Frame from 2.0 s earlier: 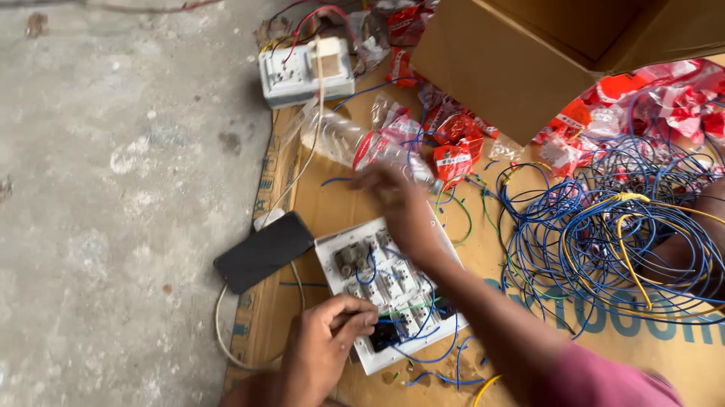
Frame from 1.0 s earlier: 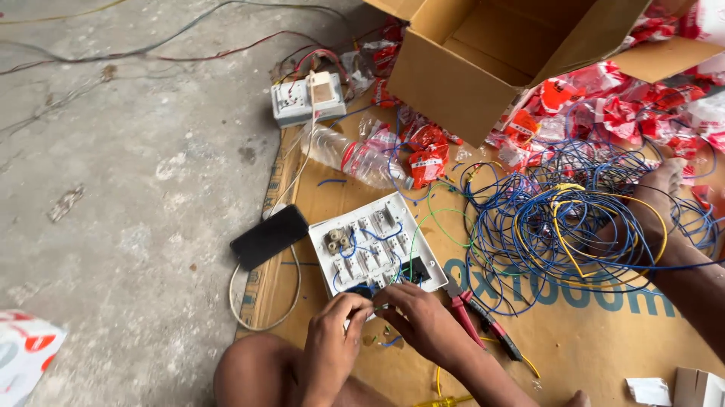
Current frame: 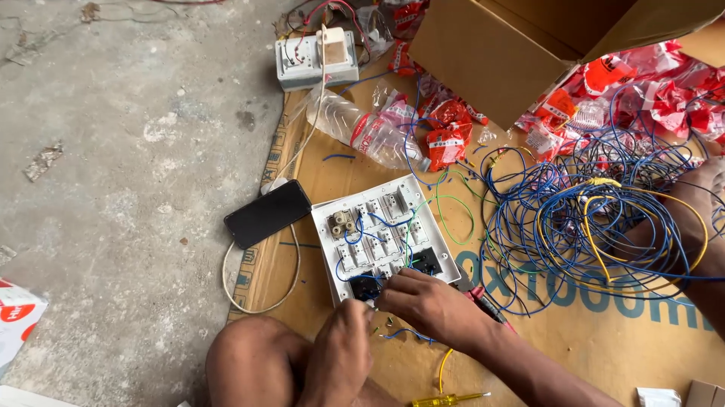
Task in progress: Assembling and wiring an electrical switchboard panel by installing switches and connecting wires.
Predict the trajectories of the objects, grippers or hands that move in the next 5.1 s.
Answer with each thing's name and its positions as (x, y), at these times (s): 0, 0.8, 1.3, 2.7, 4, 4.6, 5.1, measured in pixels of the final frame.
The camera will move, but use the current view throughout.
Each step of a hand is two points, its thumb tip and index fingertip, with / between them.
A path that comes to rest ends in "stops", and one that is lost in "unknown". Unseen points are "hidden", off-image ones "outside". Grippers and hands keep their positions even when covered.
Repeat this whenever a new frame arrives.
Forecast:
yellow tester screwdriver: (447, 399) (447, 399) (447, 399) (418, 265) (360, 281) (344, 284) (355, 284)
long green wire: (410, 226) (413, 227) (413, 230) (423, 237) stops
left hand: (369, 318)/(363, 310) (372, 316)/(372, 322) (373, 318)/(368, 325) (330, 231)/(318, 250) (316, 250)/(319, 252) (316, 251)/(319, 255) (321, 248)/(319, 254)
right hand: (393, 318)/(383, 304) (405, 330)/(385, 310) (399, 325)/(382, 307) (408, 285)/(411, 259) (350, 290)/(325, 264) (345, 298)/(332, 266) (354, 310)/(340, 273)

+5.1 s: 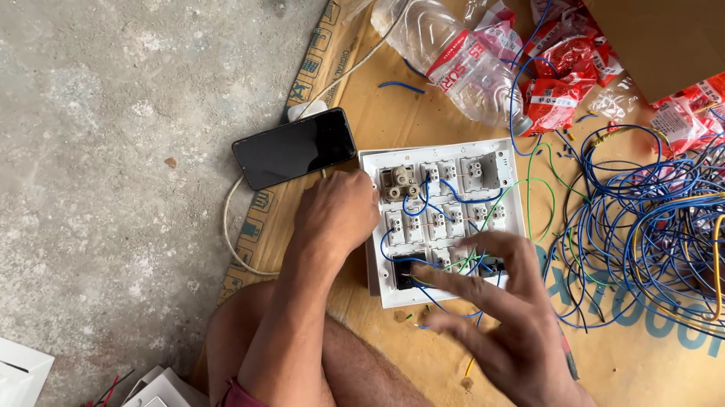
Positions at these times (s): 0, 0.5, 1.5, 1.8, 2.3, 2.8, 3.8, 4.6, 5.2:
yellow tester screwdriver: (433, 272) (445, 271) (462, 276) hidden hidden hidden (467, 257) (447, 267) (436, 272)
right hand: (439, 317)/(430, 266) (466, 290)/(452, 266) (463, 282)/(449, 261) (458, 281)/(452, 264) (457, 279)/(454, 263) (463, 285)/(448, 264) (459, 268)/(470, 238) (440, 291)/(419, 265) (438, 304)/(408, 268)

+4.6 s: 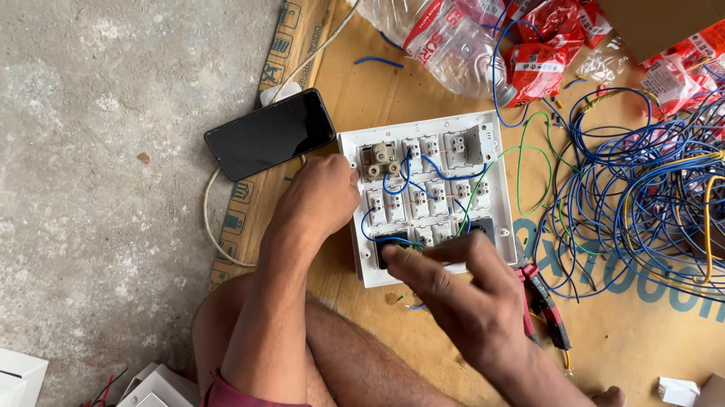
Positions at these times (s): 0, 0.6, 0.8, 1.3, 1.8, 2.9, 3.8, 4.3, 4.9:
yellow tester screwdriver: (415, 251) (405, 256) hidden hidden hidden (402, 252) (403, 261) (403, 265) (469, 226)
left hand: (348, 184)/(350, 184) (347, 185)/(349, 185) (350, 183)/(349, 185) (350, 181)/(349, 184) (349, 183)/(348, 184) (345, 184)/(351, 185) (348, 185)/(351, 186) (346, 181)/(348, 184) (357, 145)/(332, 154)
right hand: (416, 274)/(389, 250) (415, 288)/(378, 254) (411, 287)/(379, 241) (426, 282)/(386, 253) (436, 299)/(367, 264) (431, 289)/(384, 270) (434, 286)/(391, 253) (387, 267)/(396, 246) (465, 232)/(462, 213)

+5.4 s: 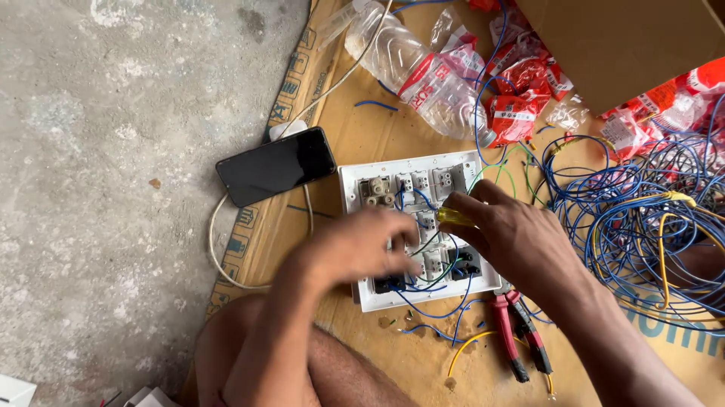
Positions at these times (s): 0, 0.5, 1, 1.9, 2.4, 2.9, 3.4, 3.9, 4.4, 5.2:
yellow tester screwdriver: (453, 217) (434, 206) (423, 205) (511, 274) (509, 361) stops
red and black pliers: (518, 324) (518, 324) (518, 324) (518, 324) (518, 324) (559, 329) (448, 301) (427, 274) (437, 262) (441, 254)
long green wire: (431, 241) (442, 162) (398, 165) (397, 194) (406, 184) (403, 181) (413, 186) (426, 191) (433, 191) (433, 200)
left hand: (414, 265)/(404, 247) (418, 251)/(415, 243) (374, 174)/(366, 176) (369, 181)/(380, 177) (369, 179)/(376, 175) (381, 180)/(383, 177) (389, 189)/(394, 179) (403, 196)/(396, 183) (407, 199)/(403, 187) (407, 201)/(406, 175)
right hand: (450, 232)/(450, 207) (426, 218)/(427, 197) (408, 212)/(416, 200) (507, 279)/(519, 275) (507, 314)/(533, 300) (545, 323)/(544, 311) (436, 355)/(424, 287) (417, 320)/(414, 259) (410, 306)/(416, 248) (414, 306)/(427, 254)

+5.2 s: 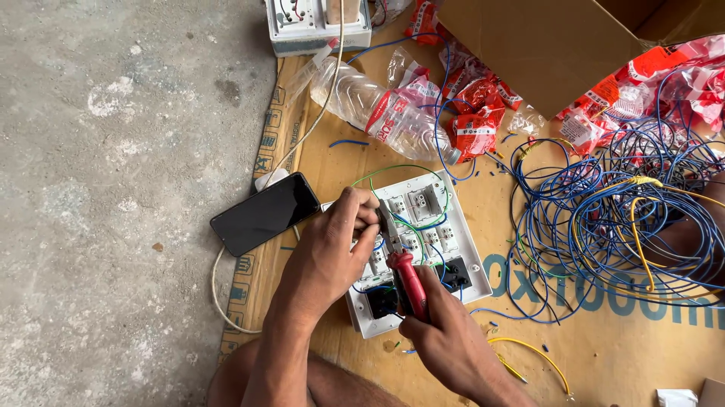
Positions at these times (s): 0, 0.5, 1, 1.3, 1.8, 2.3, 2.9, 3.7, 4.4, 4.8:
red and black pliers: (403, 269) (405, 263) (392, 263) (394, 260) (394, 262) (398, 262) (406, 257) (417, 257) (418, 252) (446, 275)
long green wire: (399, 220) (403, 223) (399, 227) (398, 227) (398, 224) (402, 225) (408, 218) (410, 217) (422, 227) (405, 218)
left hand: (377, 225)/(370, 203) (379, 221)/(371, 207) (370, 214)/(362, 200) (372, 213)/(361, 200) (374, 214)/(362, 202) (377, 216)/(365, 207) (385, 215)/(375, 201) (399, 216)/(382, 209) (406, 223)/(388, 216) (365, 192)/(355, 193)
right hand: (402, 322)/(408, 271) (388, 296)/(395, 276) (385, 300)/(383, 287) (381, 296)/(383, 256) (381, 294)/(383, 275) (387, 298)/(389, 284) (398, 292)/(405, 273) (405, 291)/(407, 286) (408, 289)/(414, 287) (441, 313)/(430, 281)

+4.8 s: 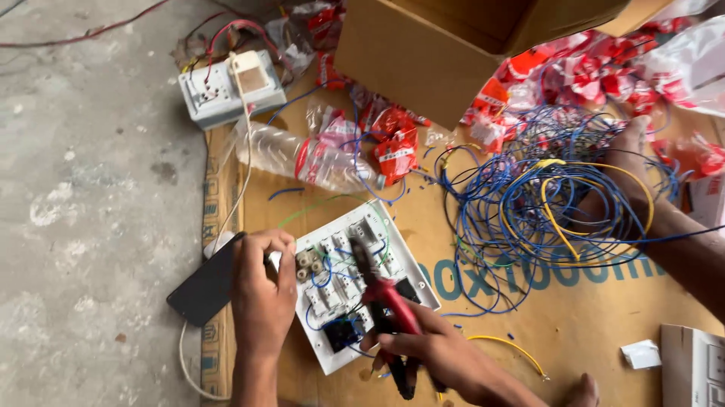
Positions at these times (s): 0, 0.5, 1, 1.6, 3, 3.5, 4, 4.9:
white switchboard panel: (355, 285) (355, 285) (355, 285) (355, 285) (369, 284) (380, 281) (390, 299) (390, 299)
red and black pliers: (384, 301) (491, 278) (493, 285) stops
long green wire: (328, 260) (335, 257) (347, 266) (379, 265) (344, 261) (346, 253) (340, 252) (348, 284)
green wire offcut: (323, 203) (333, 200) (403, 213) (539, 52) (703, 386) stops
left hand: (287, 246)/(276, 250) (297, 239)/(297, 230) (298, 284)/(297, 280) (385, 283)/(367, 272) (384, 282)/(371, 281) (333, 263)/(332, 258) (321, 264)/(319, 263) (401, 358)/(397, 347)
right hand: (384, 338)/(375, 310) (492, 302)/(510, 276) (391, 241)/(403, 214) (564, 94)/(551, 97) (673, 356)/(572, 292) (712, 362)/(592, 274) (701, 352)/(587, 277) (703, 346)/(607, 272)

